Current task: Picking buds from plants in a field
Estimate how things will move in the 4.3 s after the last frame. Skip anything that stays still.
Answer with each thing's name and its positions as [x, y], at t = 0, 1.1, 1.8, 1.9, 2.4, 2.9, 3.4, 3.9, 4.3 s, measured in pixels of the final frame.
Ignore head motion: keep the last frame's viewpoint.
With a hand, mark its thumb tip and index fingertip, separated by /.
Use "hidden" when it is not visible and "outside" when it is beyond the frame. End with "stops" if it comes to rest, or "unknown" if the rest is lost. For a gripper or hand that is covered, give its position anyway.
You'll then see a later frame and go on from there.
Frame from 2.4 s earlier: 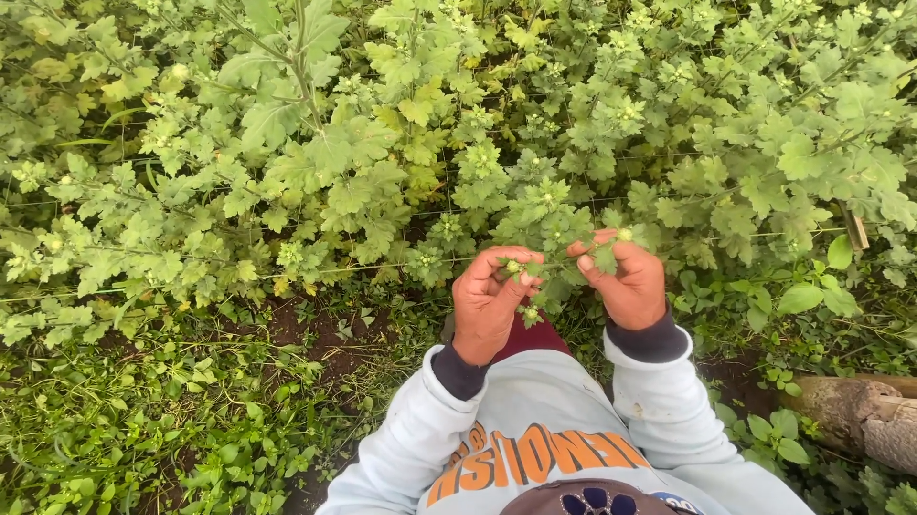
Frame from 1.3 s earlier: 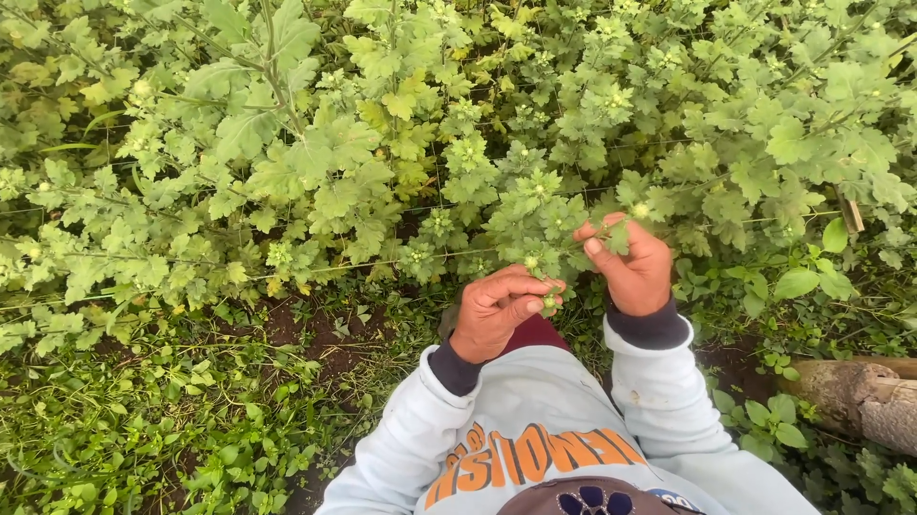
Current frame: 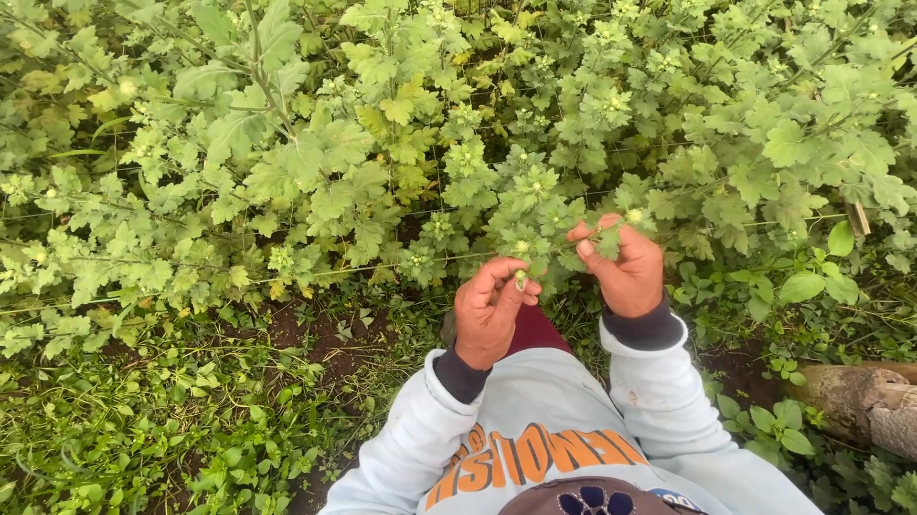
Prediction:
leafy chrysanthemum stem with spaced buds: [565, 246] [728, 91] stops
tall leafy stem with three bud shoots: [791, 122] [791, 122] [791, 122] [791, 122] [755, 109] [713, 150] [708, 144] [608, 187] [602, 189]
left hand: [521, 280]/[522, 265] [522, 309]/[525, 307] [593, 280]/[593, 266] [605, 277]/[604, 261] [618, 204]/[620, 175] [705, 178]/[712, 155] [761, 297]/[773, 268] [609, 202]/[608, 175] [603, 219]/[601, 224]
right hand: [578, 240]/[576, 232] [592, 276]/[596, 269] [788, 228]/[791, 219] [788, 214]/[801, 199] [717, 148]/[707, 181] [690, 178]/[685, 188] [673, 184]/[670, 178] [641, 218]/[638, 199] [648, 203]/[642, 199]

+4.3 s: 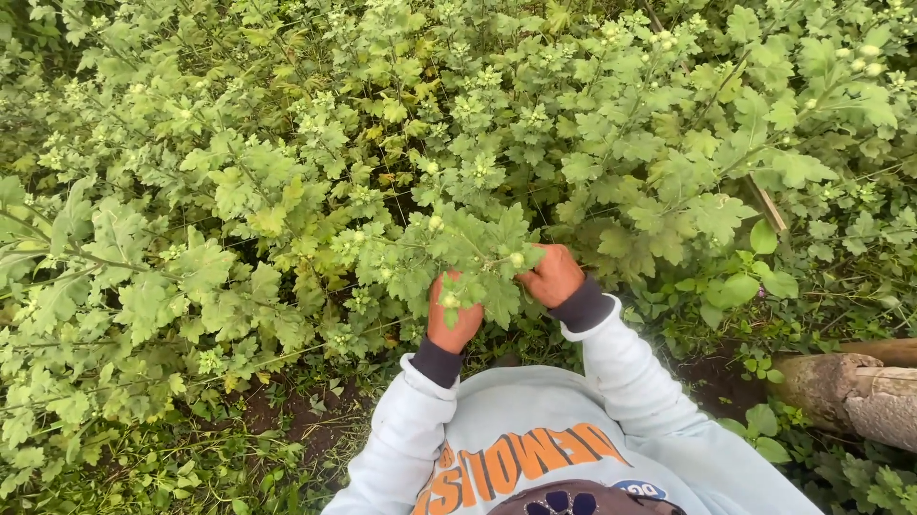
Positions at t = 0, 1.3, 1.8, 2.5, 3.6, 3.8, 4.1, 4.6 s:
tall leafy stem with three bud shoots: [476, 259] [515, 264] [495, 253] [543, 267] [532, 279] [563, 247] [557, 217] [560, 217]
left hand: [480, 287]/[479, 292] [498, 296]/[486, 289] [509, 279]/[504, 283] [505, 273]/[510, 277] [521, 272]/[520, 285] [513, 278]/[515, 260] [539, 264]/[524, 232] [555, 269]/[553, 212]
right hand: [513, 268]/[509, 264] [529, 255]/[542, 271] [514, 262]/[509, 247] [549, 275]/[554, 261] [567, 271]/[555, 254] [574, 266]/[564, 248] [548, 222]/[533, 216] [550, 261]/[552, 226]

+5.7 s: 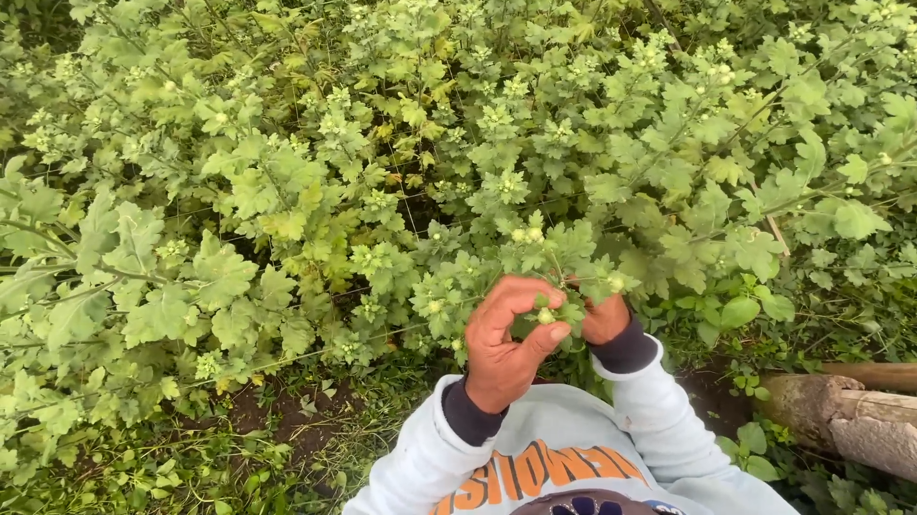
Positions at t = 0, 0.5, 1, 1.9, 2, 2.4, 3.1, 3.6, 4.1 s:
tall leafy stem with three bud shoots: [563, 278] [580, 291] [569, 312] [584, 321] [587, 321] [577, 312] [582, 309] [581, 317] [571, 298]
left hand: [567, 323]/[556, 302] [552, 320]/[553, 270] [539, 282]/[556, 258] [556, 286]/[578, 294] [563, 292]/[580, 294] [577, 309]/[574, 272] [562, 293]/[575, 263] [575, 295]/[579, 287] [543, 271]/[545, 243]
right hand: [592, 298]/[584, 282] [605, 293]/[600, 280] [592, 293]/[583, 282] [575, 314]/[577, 302] [570, 318]/[578, 303] [604, 297]/[591, 292] [595, 298]/[586, 291] [566, 315]/[570, 294] [586, 307]/[577, 291]

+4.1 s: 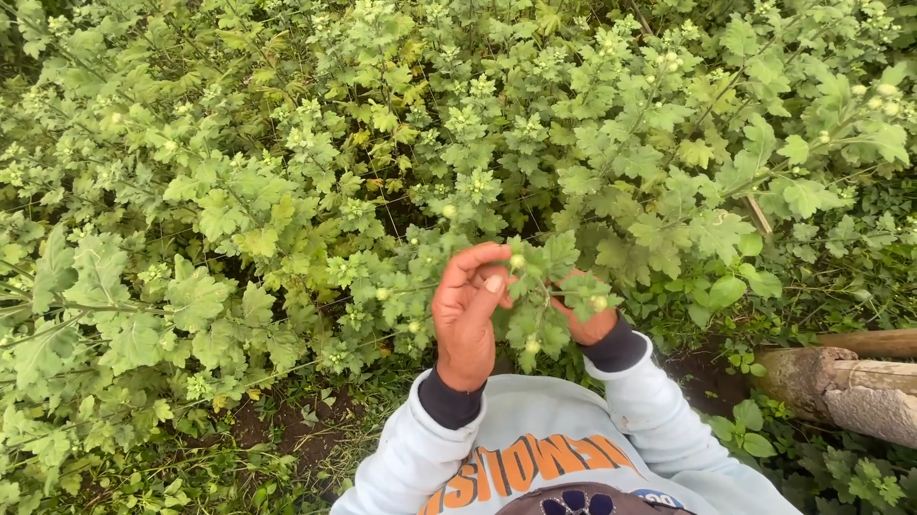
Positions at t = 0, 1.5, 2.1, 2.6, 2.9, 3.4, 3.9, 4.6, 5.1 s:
tall leafy stem with three bud shoots: [550, 293] [532, 312] [517, 309] [513, 312] [501, 307] [479, 293] [740, 179] stops
leafy stem with tight bud cluster: [870, 112] [870, 112] [870, 112] [870, 112] [870, 112] [870, 112] [870, 112] [747, 131] [720, 244]
left hand: [496, 276]/[498, 247] [542, 310]/[534, 280] [532, 314]/[535, 283] [529, 308]/[522, 278] [513, 297]/[508, 272] [508, 295]/[497, 267] [498, 295]/[464, 250] [665, 438]/[675, 403] [656, 263]/[656, 215]
right hand: [566, 301]/[557, 285] [573, 327]/[560, 311] [587, 317]/[577, 304] [560, 321]/[563, 302] [560, 313]/[560, 291] [577, 286]/[577, 278] [769, 238]/[767, 240] [706, 207]/[693, 207] [653, 249]/[664, 233]

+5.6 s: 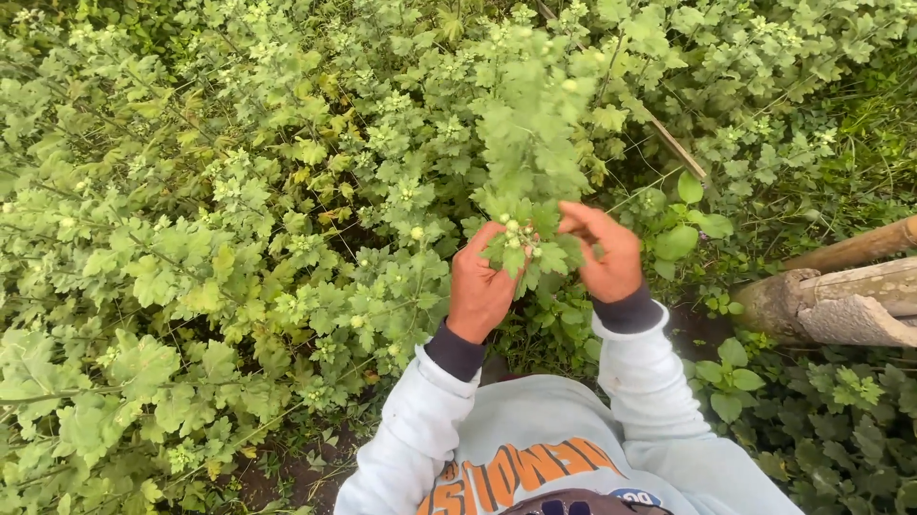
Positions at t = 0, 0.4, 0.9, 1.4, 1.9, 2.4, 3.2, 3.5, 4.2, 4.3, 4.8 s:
leafy stem with tight bud cluster: [523, 240] [549, 262] [553, 278] [551, 274] [556, 274] [545, 275] [512, 293] stops
left hand: [526, 251]/[517, 236] [543, 266]/[547, 254] [549, 278]/[548, 274] [548, 272]/[549, 265] [554, 273]/[555, 267] [546, 275]/[549, 274] [512, 304]/[504, 294] [507, 302]/[505, 295] [514, 303]/[512, 290] [511, 300]/[512, 289] [510, 297]/[514, 290]
right hand: [554, 237]/[556, 208] [542, 271]/[559, 265] [560, 252]/[568, 255] [565, 272]/[572, 260] [582, 273]/[578, 272] [554, 288]/[560, 259] [522, 311]/[526, 286] [521, 307]/[525, 288] [521, 296]/[526, 282] stops

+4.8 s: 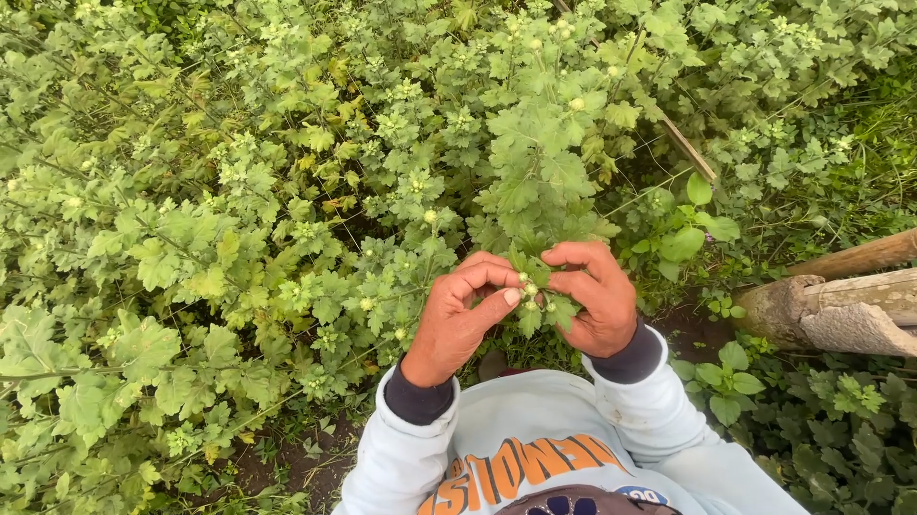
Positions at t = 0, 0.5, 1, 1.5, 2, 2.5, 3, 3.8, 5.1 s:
leafy stem with tight bud cluster: [534, 289] [539, 292] [533, 293] [526, 291] [528, 283] [650, 220] [592, 259] [589, 274] [506, 260]
left hand: [523, 292]/[527, 285] [527, 298]/[533, 288] [521, 295]/[526, 289] [510, 287]/[512, 294] [499, 291]/[504, 302] [553, 304]/[555, 303] [578, 288]/[581, 237] [580, 291]/[581, 275] [525, 258]/[526, 255]
right hand: [536, 294]/[542, 282] [542, 301]/[547, 285] [536, 303]/[543, 286] [534, 308]/[536, 287] [538, 287]/[537, 276] [644, 228]/[644, 222] [572, 275]/[591, 260] [575, 267]/[576, 267] [552, 254]/[566, 258]

